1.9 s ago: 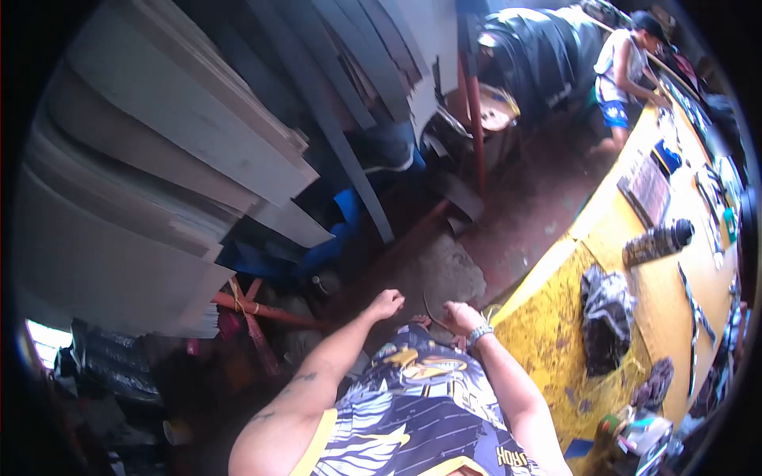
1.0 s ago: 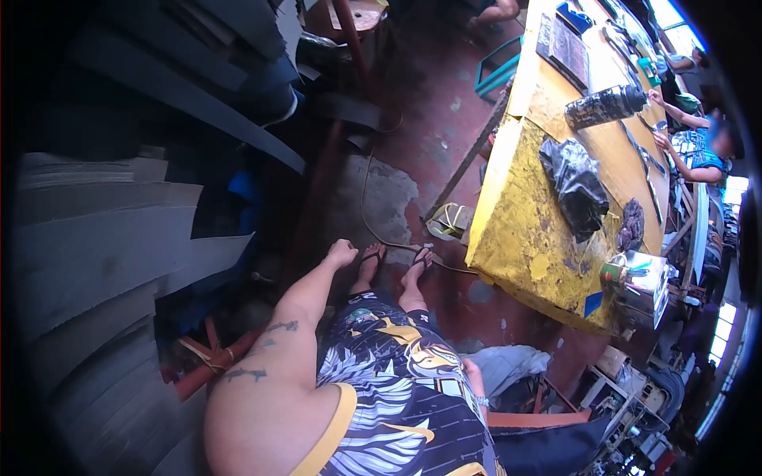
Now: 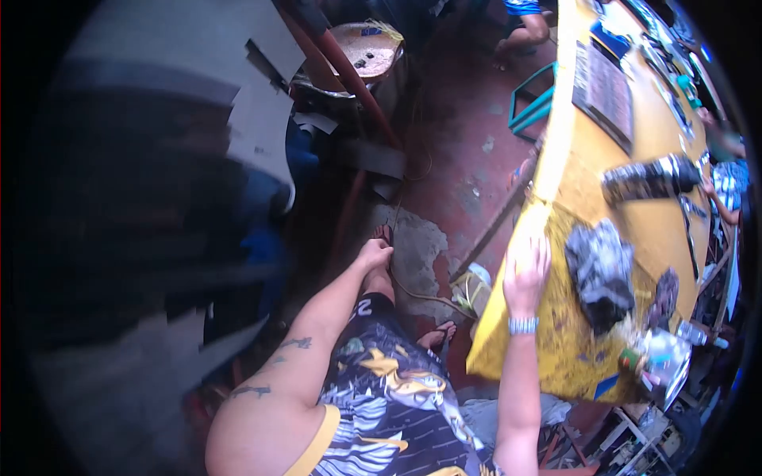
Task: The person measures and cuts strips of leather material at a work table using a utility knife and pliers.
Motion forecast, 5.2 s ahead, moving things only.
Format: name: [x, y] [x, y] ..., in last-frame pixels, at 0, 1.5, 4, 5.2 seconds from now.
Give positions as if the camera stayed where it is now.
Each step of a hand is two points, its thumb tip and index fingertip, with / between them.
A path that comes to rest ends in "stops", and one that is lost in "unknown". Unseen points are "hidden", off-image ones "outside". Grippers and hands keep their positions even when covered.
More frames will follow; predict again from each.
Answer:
grey leather offcut: [373, 158] [403, 232] hidden hidden
left hand: [391, 249]/[387, 251] [433, 282]/[427, 290] unknown

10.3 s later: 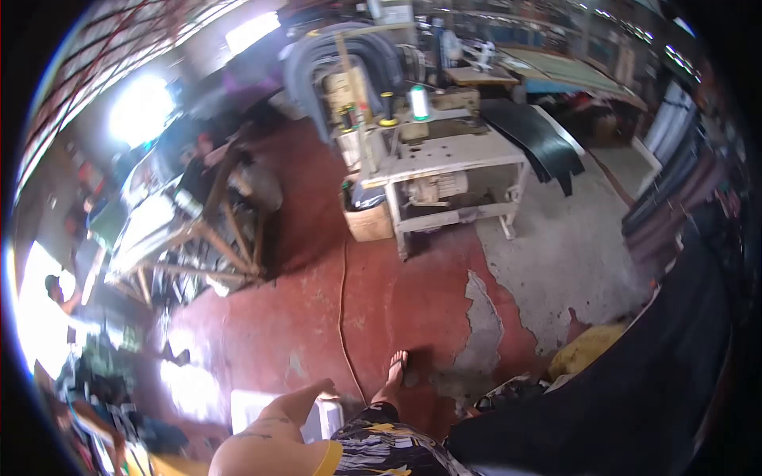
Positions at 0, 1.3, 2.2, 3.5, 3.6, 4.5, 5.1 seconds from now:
left hand: [339, 398]/[331, 395] [571, 192]/[569, 194] unknown
right hand: [650, 475]/outside [649, 267]/[651, 275] unknown

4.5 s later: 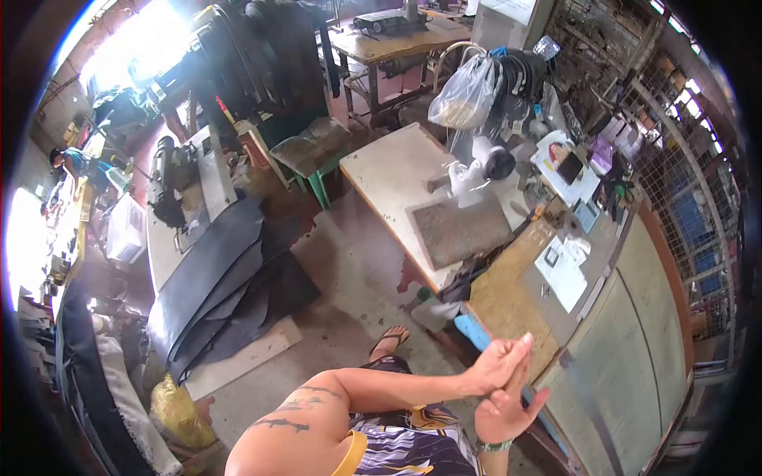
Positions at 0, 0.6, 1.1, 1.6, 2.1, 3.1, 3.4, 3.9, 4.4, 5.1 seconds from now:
left hand: [527, 339]/[525, 371] [574, 321]/[562, 354] [606, 375]/[597, 398] [586, 425]/[578, 423] [594, 411]/[601, 414] [527, 379]/[531, 366] [468, 365]/[461, 356] [434, 387]/[431, 377] [395, 421]/[392, 407] [575, 415]/[588, 394]
right hand: [549, 391]/[531, 356] [592, 380]/[583, 335] [615, 414]/[611, 383] [608, 395]/[607, 388] [588, 391]/[600, 390] [586, 392]/[598, 392] [589, 391]/[599, 394] [588, 389]/[599, 392] [589, 390]/[600, 392] outside

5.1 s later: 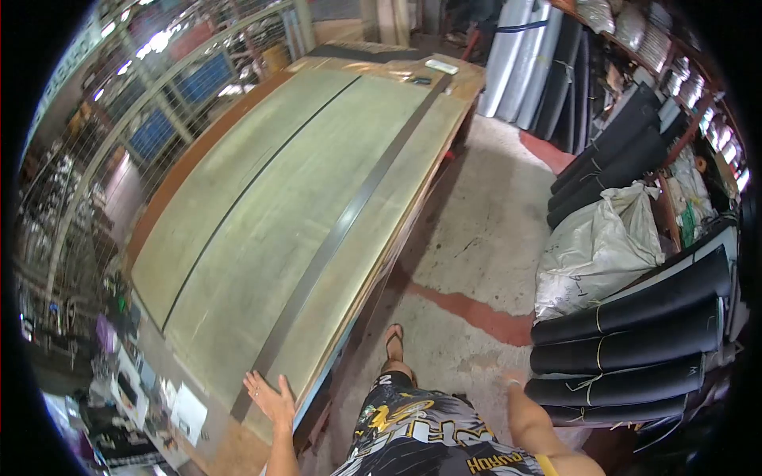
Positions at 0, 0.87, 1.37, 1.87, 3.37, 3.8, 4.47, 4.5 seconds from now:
left hand: [283, 379]/[254, 372] [410, 168]/[383, 156] [420, 145]/[396, 142] [425, 81]/[415, 82] [398, 69]/[390, 68] [433, 96]/[421, 95] [438, 90]/[433, 91] [438, 90]/[433, 91]
right hand: [496, 374]/[497, 377] [519, 298]/[515, 300] [530, 214]/[531, 216] [520, 172]/[519, 174] [521, 115]/[521, 119] [478, 69]/[476, 70] [456, 81]/[446, 77] [456, 82]/[447, 78]

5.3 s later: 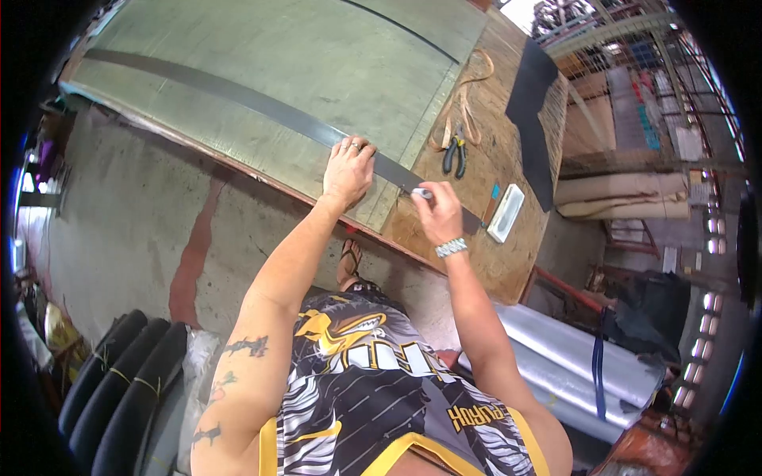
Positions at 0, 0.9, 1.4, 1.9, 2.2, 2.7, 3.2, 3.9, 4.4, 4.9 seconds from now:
small grey ring-shaped roll: [423, 194] [199, 187] [76, 195] [35, 194] hidden hidden hidden hidden hidden hidden
left hand: [371, 160]/[373, 149] [196, 196]/[188, 179] [73, 197]/[68, 191] [38, 192]/[35, 190] unknown
right hand: [417, 196]/[423, 188] [209, 173]/[206, 186] [80, 181]/[76, 193] [36, 184]/[37, 190] unknown

